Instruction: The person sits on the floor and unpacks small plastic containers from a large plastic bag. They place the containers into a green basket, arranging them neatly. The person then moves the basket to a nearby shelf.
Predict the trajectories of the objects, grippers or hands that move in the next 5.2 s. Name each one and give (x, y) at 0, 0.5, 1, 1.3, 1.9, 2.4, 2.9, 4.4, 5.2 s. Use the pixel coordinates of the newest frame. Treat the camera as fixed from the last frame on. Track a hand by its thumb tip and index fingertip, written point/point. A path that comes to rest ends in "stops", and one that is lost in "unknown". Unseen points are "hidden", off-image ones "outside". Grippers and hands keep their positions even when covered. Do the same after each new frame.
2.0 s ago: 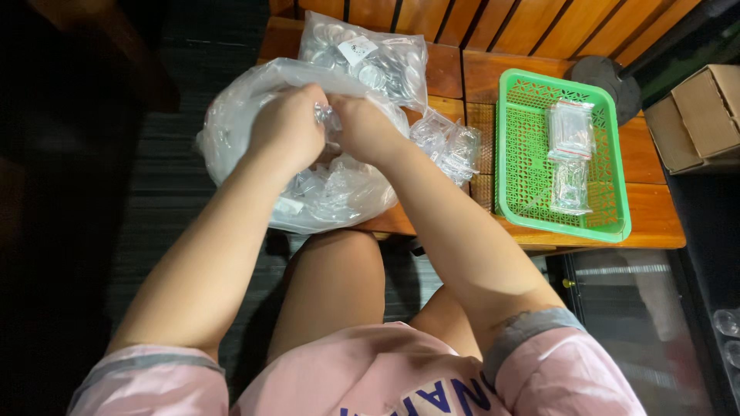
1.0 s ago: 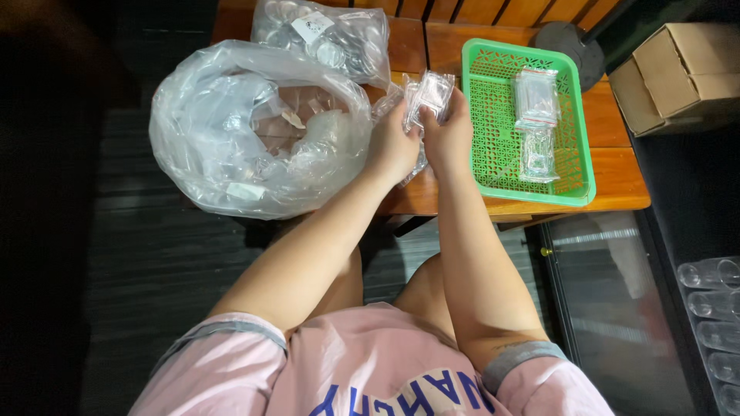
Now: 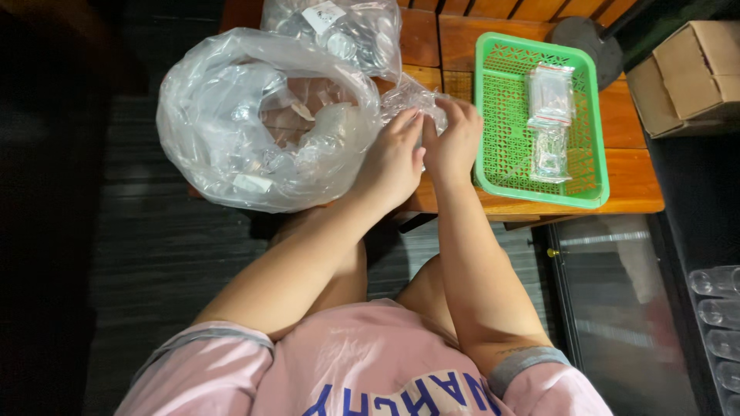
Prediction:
large translucent plastic bag: (266, 121) (266, 123) (261, 132) (262, 129) (270, 130) (278, 125) (284, 117) (271, 110) (274, 117)
bunch of small clear packets: (419, 113) (406, 125) stops
left hand: (417, 151)/(420, 118) (308, 170)/(293, 143) (261, 164)/(229, 124) (254, 163)/(226, 119) (131, 73)/(158, 84) (206, 93)/(190, 65) (194, 85)/(205, 92) (254, 105)/(264, 81) (209, 138)/(227, 60)
right hand: (428, 118)/(437, 100) (297, 221)/(292, 139) (293, 209)/(313, 188) (284, 162)/(303, 168) (254, 141)/(252, 125) (239, 119)/(252, 115) (247, 124)/(258, 128) (272, 110)/(267, 100) (418, 67)/(437, 24)

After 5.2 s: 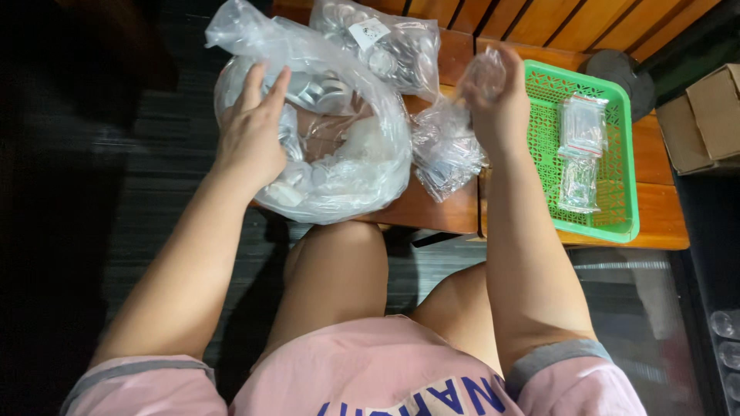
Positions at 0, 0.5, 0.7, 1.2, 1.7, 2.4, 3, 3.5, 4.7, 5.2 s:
large translucent plastic bag: (314, 125) (308, 125) (306, 128) (298, 134) (298, 143) (296, 144) (304, 146) (306, 140) (305, 140) (301, 125)
small clear wrapped packet: (482, 76) (463, 116) (468, 128) stops
white plastic-wrapped bundle: (367, 141) (367, 141) (367, 141) (367, 141) (367, 141) (367, 141) (367, 141) (376, 135) (331, 155) (327, 103)
left hand: (261, 144)/(286, 70) (251, 159)/(278, 87) (253, 163)/(277, 91) (238, 167)/(275, 147) (263, 159)/(243, 143) (334, 183)/(332, 180) (378, 183)/(366, 152) (360, 152)/(354, 154) (336, 122)/(340, 131) (315, 83)/(321, 90)
right hand: (468, 90)/(493, 50) (468, 114)/(481, 97) (466, 96)/(474, 79) (309, 217)/(316, 153) (311, 230)/(340, 210) (355, 195)/(371, 183) (396, 189)/(394, 152) (415, 189)/(383, 165) (377, 177)/(402, 134) (400, 181)/(404, 124)

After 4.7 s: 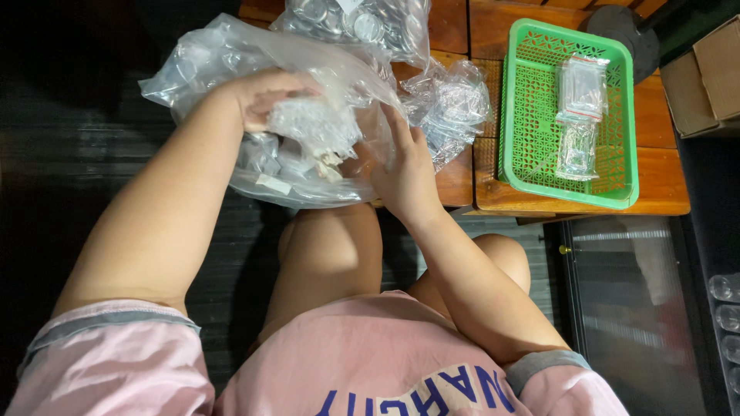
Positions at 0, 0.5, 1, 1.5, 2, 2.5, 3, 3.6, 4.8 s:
large translucent plastic bag: (283, 113) (278, 98) (274, 88) (266, 104) (272, 98) (287, 111) (277, 110) stops
white plastic-wrapped bundle: (314, 129) (309, 75) (333, 88) (332, 74) stops
tiny purple piece: hidden hidden hidden hidden (542, 174) (510, 170) stops
left hand: (316, 93)/(322, 104) (293, 52)/(300, 60) (327, 82)/(304, 69) (345, 139)/(344, 105) (364, 130)/(357, 104) (372, 143)/(366, 116) (526, 159)/(530, 144) (458, 102)/(453, 89) (477, 106)/(473, 91)
right hand: (362, 151)/(386, 104) (386, 155)/(388, 93) (352, 143)/(394, 79) (317, 224)/(315, 171) (566, 195)/(560, 192) (606, 160)/(596, 155) (605, 157)/(592, 160) (477, 132)/(475, 116) (486, 134)/(500, 118)

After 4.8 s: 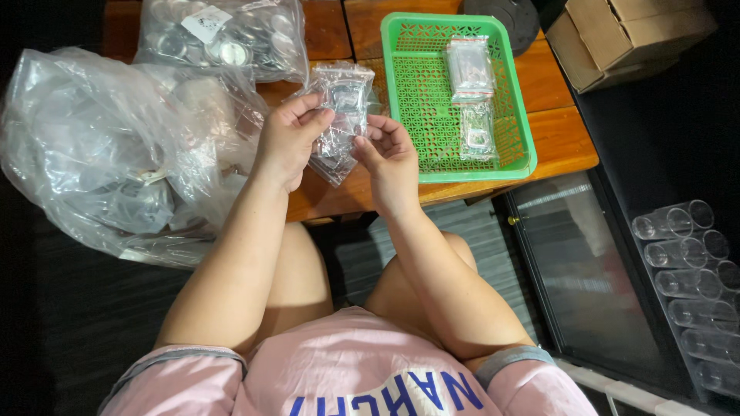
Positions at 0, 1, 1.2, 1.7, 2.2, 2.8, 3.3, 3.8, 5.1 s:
clear packet with metal opener: (343, 104) (386, 95) (428, 89) (490, 113) (482, 124) stops
clear packet with metal opener: hidden hidden hidden hidden hidden hidden hidden (340, 78) (374, 86)
left hand: (336, 112)/(331, 98) (380, 114)/(372, 92) (419, 101)/(413, 76) (489, 117)/(480, 106) (476, 127)/(468, 125) (478, 103)/(470, 80) (329, 63)/(325, 56) (329, 86)/(331, 80) (373, 84)/(362, 73)
right hand: (357, 137)/(370, 118) (403, 138)/(415, 116) (437, 130)/(450, 106) (504, 135)/(502, 115) (505, 137)/(487, 131) (496, 128)/(484, 107) (383, 98)/(373, 91) (342, 96)/(348, 95) (412, 91)/(409, 94)

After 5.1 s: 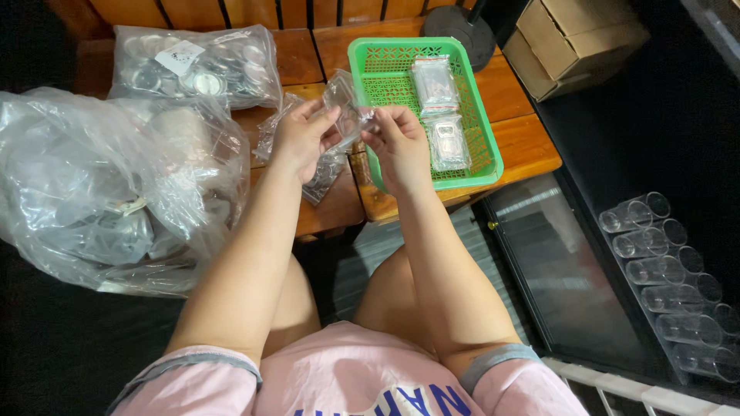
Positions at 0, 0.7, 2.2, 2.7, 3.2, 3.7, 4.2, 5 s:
clear packet with metal opener: (345, 109) (432, 129) (455, 128) (451, 134) stops
clear packet with metal opener: hidden hidden hidden hidden hidden (314, 129) (311, 126) (423, 100)
left hand: (343, 107)/(332, 97) (422, 119)/(411, 105) (462, 139)/(443, 124) (337, 95)/(330, 85) (313, 129)/(305, 123) (310, 129)/(306, 124) (310, 129)/(290, 118) (410, 113)/(405, 98)
right hand: (379, 111)/(377, 114) (452, 157)/(455, 139) (461, 139)/(467, 129) (377, 128)/(375, 120) (335, 142)/(332, 129) (325, 144)/(329, 142) (321, 154)/(323, 151) (427, 131)/(434, 114)

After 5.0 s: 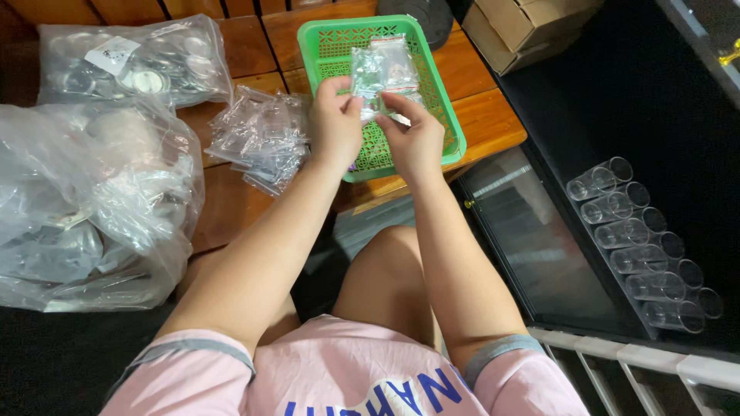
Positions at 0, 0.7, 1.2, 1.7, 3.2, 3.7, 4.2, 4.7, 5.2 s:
clear packet with metal opener: (369, 83) (379, 116) (381, 122) (385, 126) (374, 133) (374, 133) (374, 133) (374, 133) hidden
clear packet with metal opener: hidden hidden hidden hidden (257, 125) (249, 116) (275, 82) (372, 77) (385, 116)
left hand: (359, 99)/(353, 83) (369, 127)/(364, 124) (370, 128)/(362, 121) (375, 129)/(375, 127) (246, 140)/(248, 139) (245, 118)/(242, 124) (266, 92)/(254, 79) (363, 91)/(358, 80) (374, 119)/(370, 111)
right hand: (378, 116)/(383, 97) (393, 138)/(390, 125) (392, 139)/(388, 132) (410, 132)/(407, 123) (281, 149)/(281, 145) (272, 141)/(274, 136) (298, 120)/(297, 98) (389, 113)/(389, 96) (400, 134)/(396, 121)

